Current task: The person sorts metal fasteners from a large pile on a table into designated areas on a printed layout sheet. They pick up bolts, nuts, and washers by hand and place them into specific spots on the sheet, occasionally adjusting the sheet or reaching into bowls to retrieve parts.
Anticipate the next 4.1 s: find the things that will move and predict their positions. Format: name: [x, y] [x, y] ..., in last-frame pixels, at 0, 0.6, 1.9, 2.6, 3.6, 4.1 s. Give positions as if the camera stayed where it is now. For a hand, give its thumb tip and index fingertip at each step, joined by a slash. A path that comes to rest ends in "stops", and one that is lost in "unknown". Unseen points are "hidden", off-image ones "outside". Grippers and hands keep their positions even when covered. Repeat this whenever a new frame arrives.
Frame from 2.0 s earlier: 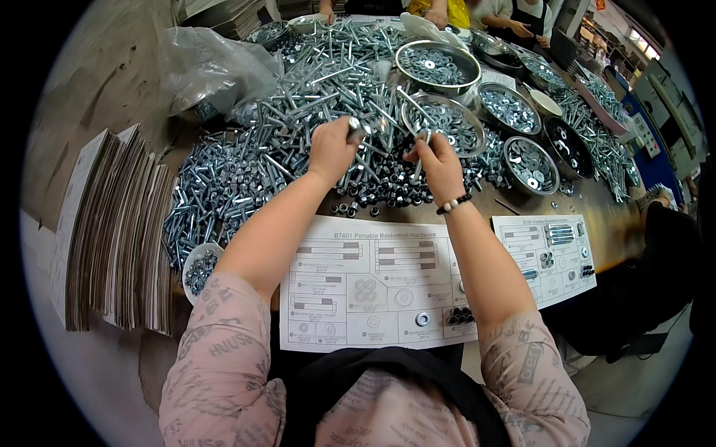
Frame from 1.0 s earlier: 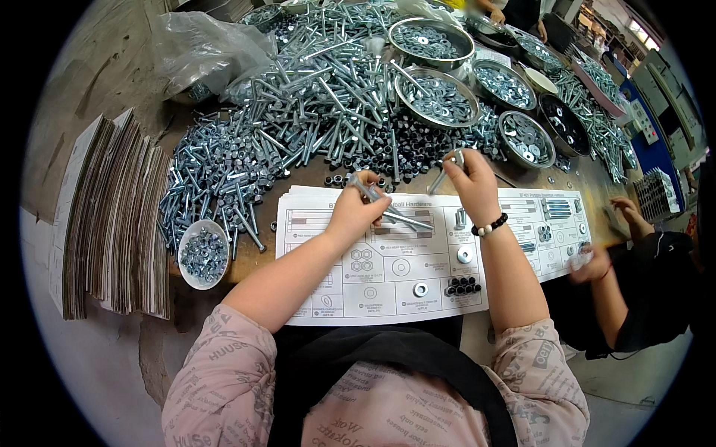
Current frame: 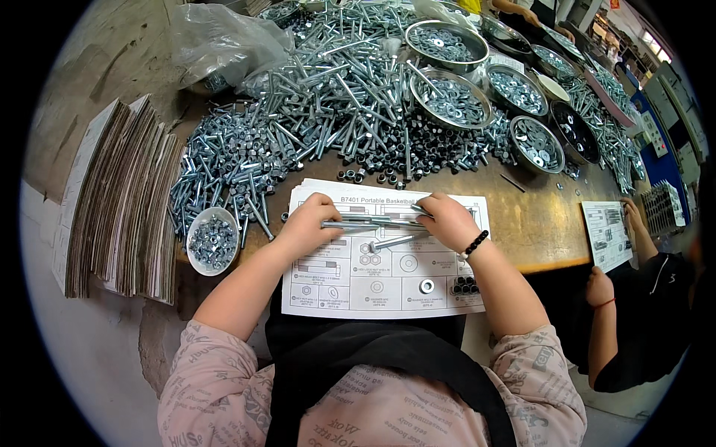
bunch of long silver bolts: [375, 222] [397, 224] [413, 225] [420, 222] [412, 221] [412, 221]
left hand: [340, 234]/[338, 223] [377, 248]/[383, 218] [390, 243]/[395, 209] [408, 237]/[407, 208] [319, 197]/[320, 176] [245, 155]/[243, 133]
right hand: [419, 218]/[419, 210] [418, 223]/[411, 209] [460, 199]/[445, 190] [474, 195]/[449, 187] [450, 198]/[439, 188] [331, 219]/[329, 212]

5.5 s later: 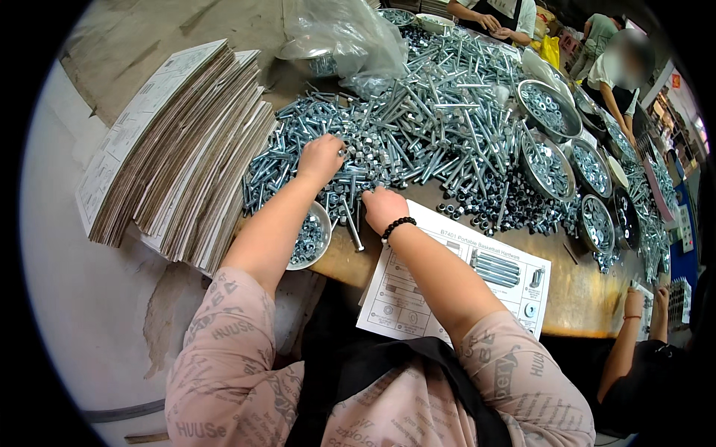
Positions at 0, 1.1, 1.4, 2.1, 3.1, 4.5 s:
pair of large hex nuts: [342, 151] [450, 256] [446, 281] [440, 281] [450, 288] hidden
left hand: [341, 157]/[340, 149] [441, 258]/[444, 247] [442, 278]/[444, 270] [423, 296]/[436, 279] [441, 298]/[452, 277] [338, 191]/[333, 178]
right hand: [371, 205]/[371, 204] [453, 301]/[457, 290] [452, 295]/[458, 287] [454, 306]/[463, 293] [456, 302]/[463, 283] [425, 285]/[426, 274]

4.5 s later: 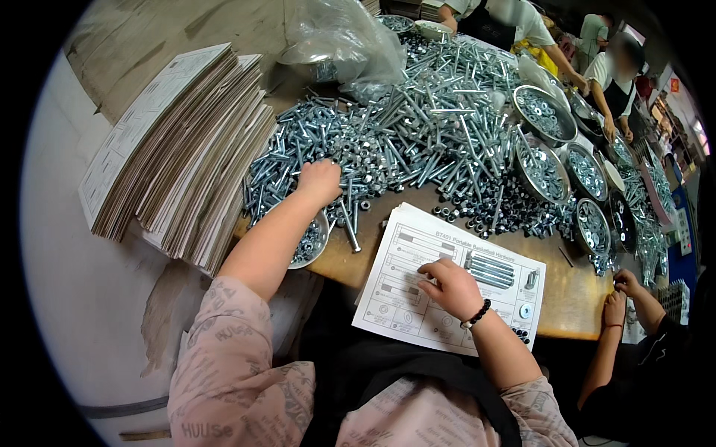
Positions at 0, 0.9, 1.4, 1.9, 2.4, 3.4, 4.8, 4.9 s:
pair of medium silver bolts: hidden [365, 189] [400, 284] [402, 289] [400, 289] stops
left hand: [338, 192]/[333, 180] [347, 197]/[338, 195] [381, 287]/[393, 268] [383, 294]/[396, 279] [370, 274]/[379, 258] [378, 315]/[384, 300] [387, 219]/[394, 205] [386, 219]/[393, 205]
right hand: [422, 285]/[422, 274] [446, 280]/[448, 268] [428, 300]/[434, 290] [431, 302]/[430, 301] [437, 302]/[437, 297] [475, 300]/[476, 291] [529, 348]/[535, 332] [528, 347]/[534, 331]

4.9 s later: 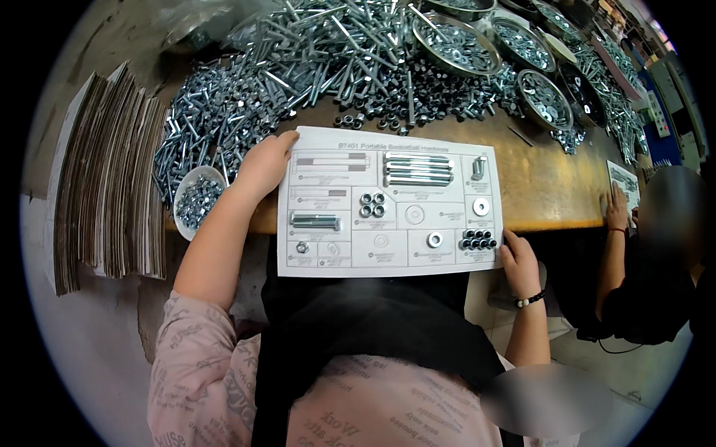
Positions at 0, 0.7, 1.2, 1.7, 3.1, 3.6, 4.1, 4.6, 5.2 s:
bunch of long silver bolts: [418, 169] [415, 171] [459, 173] [525, 179] [574, 173] stops
pair of large hex nuts: [366, 206] [361, 207] [409, 206] [495, 206] hidden hidden hidden hidden hidden
pair of large hex nuts: [379, 206] [374, 207] [422, 206] [504, 207] hidden hidden hidden hidden hidden
pair of medium silver bolts: [315, 221] [311, 224] [361, 220] [459, 221] [526, 211] stops
small silver nut: [302, 247] [302, 250] [351, 246] [453, 245] [522, 231] stops
printed hardware layout sheet: [393, 203] [390, 204] [433, 209] [502, 212] [536, 204] stops
thin metal rod: [520, 135] [520, 135] [520, 135] [520, 135] [505, 133] [517, 111] hidden hidden hidden
left hand: [285, 154]/[290, 138] [278, 155]/[287, 133] [326, 155]/[335, 132] [427, 162]/[430, 137] [457, 170]/[464, 163] [458, 174]/[466, 168] [461, 182]/[469, 175] [461, 187]/[471, 180] [464, 189]/[475, 179]
right hand: [500, 250]/[503, 229] [503, 206]/[505, 191] [528, 249]/[524, 238] [552, 253]/[547, 244] [512, 140]/[511, 138] [524, 115]/[522, 113] [541, 59]/[537, 56] [539, 59]/[536, 60] [534, 59]/[532, 59]

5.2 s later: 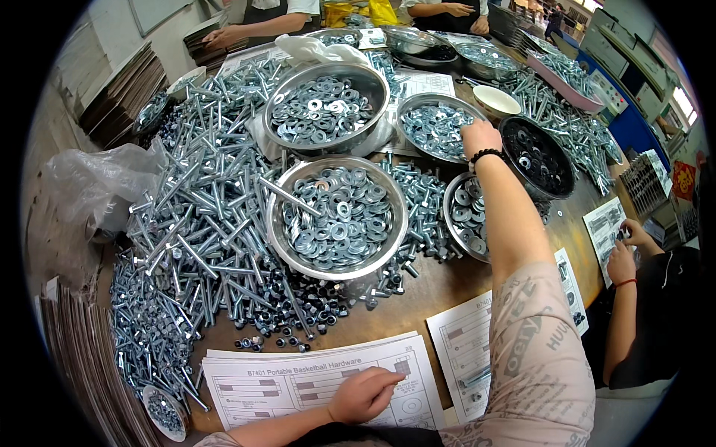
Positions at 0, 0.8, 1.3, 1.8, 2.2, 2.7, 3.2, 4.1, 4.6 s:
thin metal rod: hidden hidden hidden hidden [551, 198] [540, 226] [520, 214] [557, 253] [372, 414]
bunch of silver washers: hidden hidden hidden hidden hidden hidden hidden [537, 246] [374, 409]
left hand: [392, 387]/[402, 376] [393, 387]/[403, 376] [393, 386]/[403, 375] [392, 385]/[403, 375] [384, 377]/[394, 368] [376, 365]/[387, 361] [377, 370]/[389, 364] [386, 367]/[394, 358] [326, 398]/[371, 382]
right hand: [470, 136]/[469, 136] [474, 135]/[472, 135] [472, 135]/[468, 136] [479, 137]/[477, 136] [554, 209]/[551, 205] [533, 232]/[534, 229] [516, 226]/[517, 211] [534, 247]/[526, 241] [375, 411]/[369, 399]

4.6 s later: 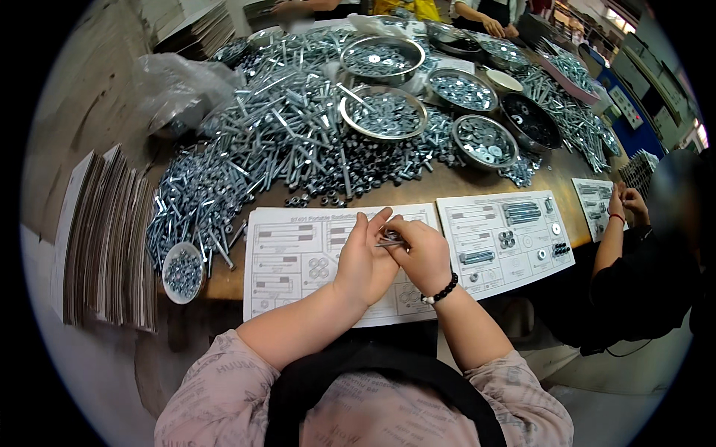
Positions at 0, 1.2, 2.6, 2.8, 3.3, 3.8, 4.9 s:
thin metal rod: [390, 239] [365, 264] hidden hidden hidden [494, 174] [375, 241]
bunch of silver washers: [393, 237] [356, 266] hidden hidden hidden [490, 172] [382, 240]
left hand: [360, 213]/[394, 211] [306, 226]/[350, 216] [365, 255]/[369, 242] [364, 254]/[369, 242] [364, 253]/[369, 242] [365, 252]/[370, 236] [360, 237]/[374, 233]
right hand: [392, 241]/[390, 225] [386, 262]/[378, 256] [523, 181]/[524, 182] [520, 181]/[520, 182] [508, 178]/[508, 178] [500, 177]/[497, 178] [389, 247]/[382, 241]

